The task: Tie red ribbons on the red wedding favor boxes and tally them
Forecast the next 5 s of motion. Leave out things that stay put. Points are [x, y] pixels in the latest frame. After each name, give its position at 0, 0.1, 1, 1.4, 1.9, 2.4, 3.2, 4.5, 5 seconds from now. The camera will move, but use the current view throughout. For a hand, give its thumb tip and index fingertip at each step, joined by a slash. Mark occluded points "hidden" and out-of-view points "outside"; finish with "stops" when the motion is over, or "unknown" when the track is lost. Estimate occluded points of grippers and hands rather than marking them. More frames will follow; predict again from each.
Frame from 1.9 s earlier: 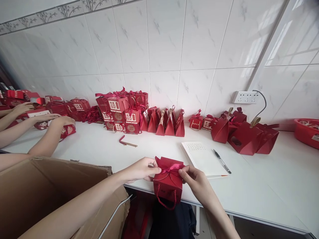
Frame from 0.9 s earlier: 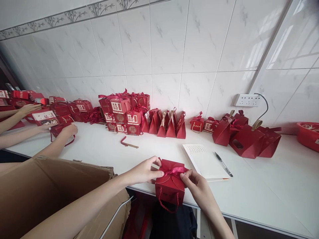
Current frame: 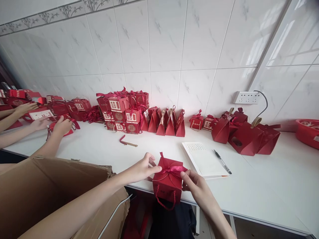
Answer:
red favor box with ribbon bow and rope handle: [168, 181] [168, 180] [170, 180] [167, 179] [166, 180] [174, 178] [173, 179] stops
left hand: [162, 167]/[158, 161] [163, 166]/[156, 171] [162, 166]/[152, 169] [165, 174]/[161, 163] [163, 167]/[168, 163] [172, 166]/[171, 167] [173, 169]/[172, 170] [173, 171]/[171, 171] [172, 172]/[171, 172]
right hand: [181, 171]/[185, 184] [179, 170]/[184, 184] [185, 171]/[189, 183] [183, 175]/[181, 190] [178, 186]/[182, 200] [170, 188]/[173, 201] [164, 191]/[169, 206] [188, 174]/[192, 188] [190, 177]/[196, 190]

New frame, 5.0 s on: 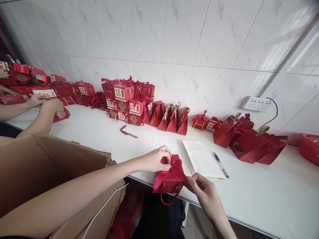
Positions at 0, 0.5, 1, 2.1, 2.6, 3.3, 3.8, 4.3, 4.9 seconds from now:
red favor box with ribbon bow and rope handle: [170, 175] [169, 173] [171, 172] [171, 173] [172, 173] [173, 173] [174, 170] [174, 170] [172, 172]
left hand: [170, 168]/[169, 167] [171, 167]/[169, 167] [172, 167]/[170, 166] [162, 156]/[158, 165] [161, 156]/[158, 163] [159, 157]/[158, 166] [176, 160]/[175, 162] [174, 165]/[172, 166] [173, 165]/[172, 166]
right hand: [188, 175]/[192, 188] [164, 195]/[167, 185] [157, 185]/[153, 186] [181, 158]/[182, 167] [182, 158]/[183, 167] [189, 161]/[188, 168] [161, 177]/[159, 168] [162, 173]/[158, 174] [164, 188]/[166, 177]

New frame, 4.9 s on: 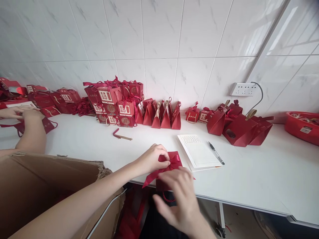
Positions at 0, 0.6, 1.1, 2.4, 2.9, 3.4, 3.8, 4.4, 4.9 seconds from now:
left hand: [169, 163]/[169, 164] [169, 164]/[169, 164] [170, 164]/[169, 165] [167, 154]/[162, 159] [160, 152]/[158, 159] [158, 152]/[156, 158] [159, 153]/[156, 160] [172, 158]/[171, 159] [173, 163]/[171, 163]
right hand: [160, 189]/[161, 177] [186, 169]/[193, 182] [190, 171]/[199, 184] [177, 154]/[182, 166] [178, 157]/[180, 164] [182, 158]/[183, 164] [183, 155]/[185, 161] [157, 180]/[151, 172] [159, 176]/[151, 174]

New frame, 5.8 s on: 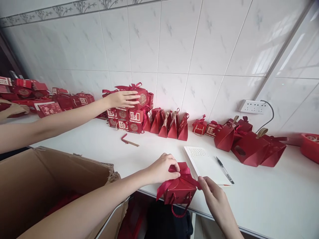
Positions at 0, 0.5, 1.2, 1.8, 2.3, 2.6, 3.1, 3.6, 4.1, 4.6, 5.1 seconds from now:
left hand: [181, 176]/[180, 175] [181, 176]/[179, 175] [178, 174]/[177, 175] [179, 174]/[178, 174] [180, 170]/[178, 169] [175, 158]/[168, 165] [176, 153]/[173, 160] [175, 162]/[172, 168] [175, 163]/[170, 172] [173, 161]/[170, 172] [171, 161]/[168, 171]
right hand: [199, 176]/[200, 190] [197, 178]/[199, 191] [205, 180]/[207, 193] [170, 190]/[162, 187] [175, 205]/[175, 192] [196, 157]/[197, 174] [189, 162]/[198, 178] [190, 165]/[193, 177] [188, 163]/[194, 177] [191, 165]/[192, 177] [193, 163]/[195, 177]

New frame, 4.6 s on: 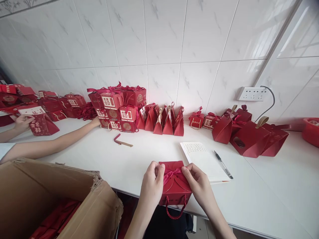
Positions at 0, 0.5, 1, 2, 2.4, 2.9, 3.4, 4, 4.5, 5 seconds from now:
left hand: [164, 162]/[161, 175] [162, 163]/[159, 174] [165, 162]/[162, 173] [165, 162]/[160, 175] [163, 163]/[161, 175] [173, 170]/[175, 171] [174, 172]/[175, 177] stops
right hand: [183, 166]/[186, 178] [185, 164]/[188, 177] [182, 164]/[187, 177] [182, 163]/[188, 176] [183, 163]/[188, 176] [159, 203]/[157, 193] [162, 189]/[155, 191] [158, 193]/[153, 197] [193, 173]/[191, 182] [193, 178]/[199, 194]

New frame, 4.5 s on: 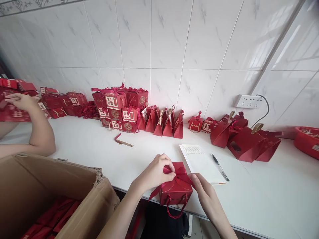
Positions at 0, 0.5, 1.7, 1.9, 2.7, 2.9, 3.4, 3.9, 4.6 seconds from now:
left hand: [175, 174]/[175, 176] [174, 174]/[174, 176] [166, 163]/[163, 172] [165, 164]/[162, 174] [166, 165]/[162, 176] [165, 171]/[160, 183] [165, 186]/[164, 188] [174, 170]/[178, 173] [175, 172]/[177, 176]
right hand: [193, 173]/[190, 182] [192, 178]/[198, 193] [182, 164]/[187, 176] [184, 166]/[187, 177] [190, 169]/[191, 173] [191, 173]/[192, 182] [172, 204]/[168, 187] [170, 196]/[167, 191] [167, 193]/[165, 190]

